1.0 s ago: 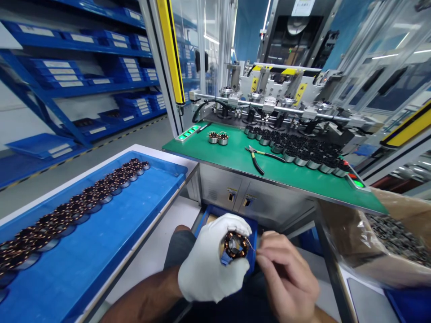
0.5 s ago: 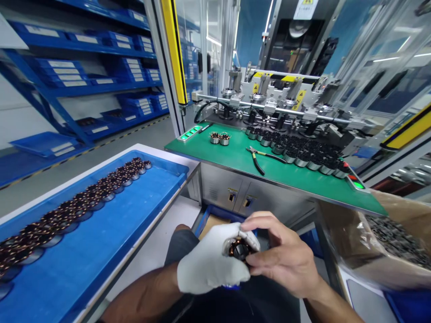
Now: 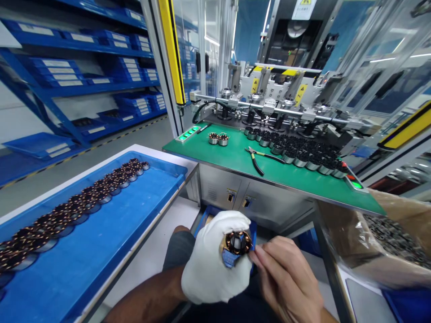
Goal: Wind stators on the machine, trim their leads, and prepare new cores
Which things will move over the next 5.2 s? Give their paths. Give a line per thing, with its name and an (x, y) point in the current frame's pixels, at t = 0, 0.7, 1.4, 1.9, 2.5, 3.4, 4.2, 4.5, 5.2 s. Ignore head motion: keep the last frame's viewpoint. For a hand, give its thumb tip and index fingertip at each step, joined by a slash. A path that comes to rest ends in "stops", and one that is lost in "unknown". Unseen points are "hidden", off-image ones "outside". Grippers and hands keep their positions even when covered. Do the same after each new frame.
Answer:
copper-wound stator: (238, 243) (241, 232) (244, 233) (248, 229) (247, 241) (252, 251) (247, 235) (243, 208) (236, 215)
left hand: (241, 244)/(242, 227) (240, 247)/(247, 230) (244, 258)/(246, 219) (250, 246)/(256, 226) (243, 219)/(257, 236) (251, 280)/(255, 243) (247, 249)/(250, 223) (237, 210)/(239, 193) (232, 213)/(233, 196)
right hand: (258, 254)/(254, 255) (262, 238)/(258, 245) (265, 234)/(261, 239) (266, 232)/(261, 234) (261, 229)/(260, 235) (259, 227)/(264, 239) (260, 224)/(259, 226) (241, 233)/(250, 223) (246, 233)/(244, 236)

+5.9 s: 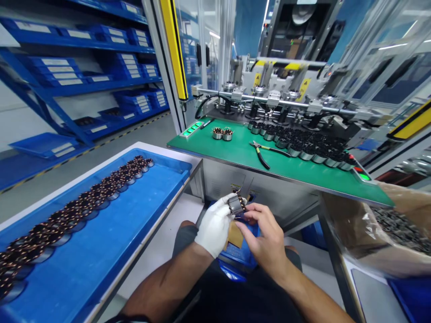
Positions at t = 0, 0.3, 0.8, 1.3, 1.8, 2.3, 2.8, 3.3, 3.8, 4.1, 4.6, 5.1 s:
copper-wound stator: (236, 205) (238, 205) (240, 204) (242, 207) (239, 206) (236, 219) (229, 218) (215, 219) (220, 216) (231, 221) (234, 221) (232, 225)
yellow-and-black cutting pliers: (261, 150) (261, 150) (261, 150) (261, 150) (261, 150) (261, 150) (261, 150) (258, 148) (269, 238) (255, 255) (257, 252) (258, 256)
left hand: (236, 206)/(238, 195) (236, 203)/(236, 192) (239, 202)/(236, 192) (242, 206)/(237, 200) (240, 203)/(234, 199) (234, 216)/(240, 207) (232, 222)/(231, 203) (218, 225)/(221, 213) (221, 221)/(225, 210) (232, 228)/(237, 213) (236, 227)/(240, 212) (238, 232)/(239, 214)
right hand: (243, 221)/(244, 218) (245, 223)/(239, 224) (241, 222)/(239, 224) (241, 220)/(244, 219) (240, 231)/(239, 238) (264, 219)/(259, 224) (266, 218)/(262, 218) (247, 154)/(259, 152) (269, 247)/(266, 221) (259, 277)/(253, 239) (261, 268)/(251, 238) (265, 286)/(251, 244)

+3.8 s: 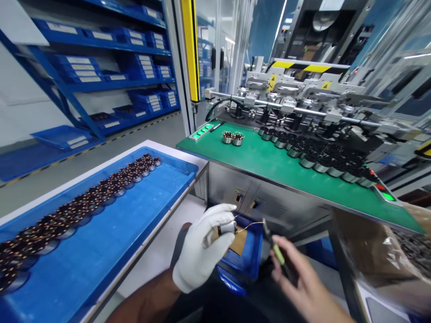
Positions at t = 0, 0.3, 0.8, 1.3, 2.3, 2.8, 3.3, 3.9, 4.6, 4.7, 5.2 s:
copper-wound stator: (227, 228) (239, 234) (242, 234) (239, 238) (229, 241) (73, 254) hidden hidden hidden hidden hidden
copper-wound stator: (227, 137) (227, 137) (227, 137) (227, 137) (227, 137) (227, 137) (227, 137) (225, 135) (256, 201) (263, 209) (268, 220)
yellow-and-black cutting pliers: (277, 254) (263, 273) (265, 271) (266, 276) (261, 259) (265, 196) (267, 159) (268, 154) (273, 157) stops
left hand: (228, 233)/(233, 222) (239, 241)/(246, 226) (243, 240)/(249, 225) (245, 246)/(248, 226) (236, 248)/(238, 233) (86, 258)/(86, 244) (82, 217)/(76, 212) (227, 139)/(226, 136) (236, 215)/(264, 200) (241, 219)/(269, 206) (252, 226)/(274, 223)
right hand: (277, 265)/(275, 235) (265, 298)/(261, 255) (268, 288)/(259, 254) (272, 311)/(259, 261) (265, 282)/(254, 251) unknown

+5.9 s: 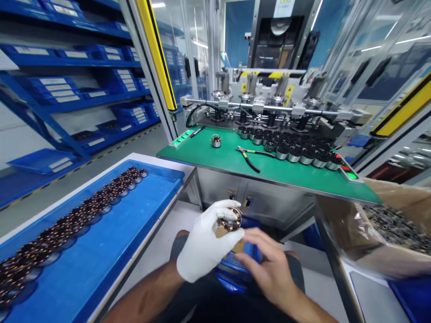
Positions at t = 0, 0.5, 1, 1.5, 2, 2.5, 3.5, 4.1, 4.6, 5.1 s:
copper-wound stator: (232, 220) (230, 229) (233, 238) (227, 234) (229, 241) (227, 245) (230, 245) (234, 245) (238, 242) (237, 225)
left hand: (237, 231)/(233, 222) (239, 237)/(228, 203) (234, 242)/(234, 211) (232, 241)/(233, 218) (236, 248)/(240, 233) (228, 249)/(239, 232) (238, 257)/(242, 228) (222, 224)/(232, 256) (219, 231)/(222, 217) (236, 250)/(231, 221)
right hand: (238, 253)/(241, 243) (250, 234)/(251, 242) (244, 235)/(245, 222) (245, 244)/(248, 231) (245, 235)/(246, 246) (248, 239)/(245, 244) (249, 256)/(243, 253) (255, 248)/(249, 252) (257, 237)/(251, 245) (258, 227)/(252, 233)

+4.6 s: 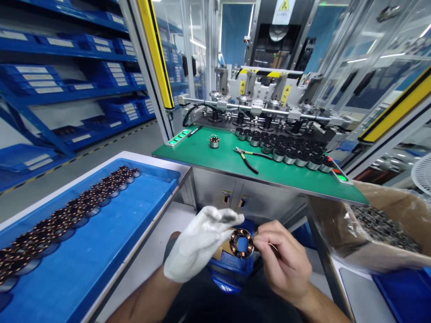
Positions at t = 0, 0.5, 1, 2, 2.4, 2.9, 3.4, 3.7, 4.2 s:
copper-wound stator: (242, 243) (240, 226) (243, 239) (244, 240) (228, 232) (210, 223) (221, 226) stops
yellow-and-black cutting pliers: (246, 156) (246, 156) (246, 156) (246, 156) (246, 156) (245, 164) (253, 266) (249, 262) (249, 259)
left hand: (224, 232)/(226, 219) (239, 251)/(234, 222) (241, 233)/(249, 244) (252, 261)/(249, 233) (230, 244)/(231, 225) (214, 232)/(210, 209) (221, 232)/(221, 218) stops
right hand: (260, 238)/(254, 246) (260, 228)/(255, 234) (258, 233)/(251, 239) (250, 221)/(253, 235) (246, 172)/(245, 170) (244, 174)/(246, 162) (262, 285)/(247, 248) (255, 284)/(242, 244) (252, 277)/(239, 245)

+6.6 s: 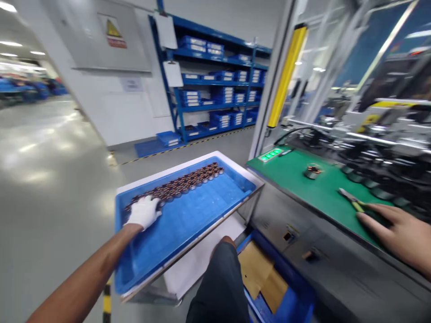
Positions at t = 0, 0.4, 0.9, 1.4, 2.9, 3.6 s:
copper-wound stator: (312, 171) (312, 171) (310, 167) (359, 226) (343, 280) (343, 311)
yellow-and-black cutting pliers: (358, 205) (356, 202) (357, 197) (370, 206) stops
left hand: (163, 208)/(162, 200) (281, 166)/(286, 158) (317, 172)/(310, 168) (324, 246)/(381, 228) (350, 300)/(354, 295) (341, 315)/(354, 280)
right hand: (355, 211)/(358, 211) (352, 206)/(355, 201) (353, 201)/(358, 197) (385, 251)/(379, 240) (344, 321)/(369, 310) outside

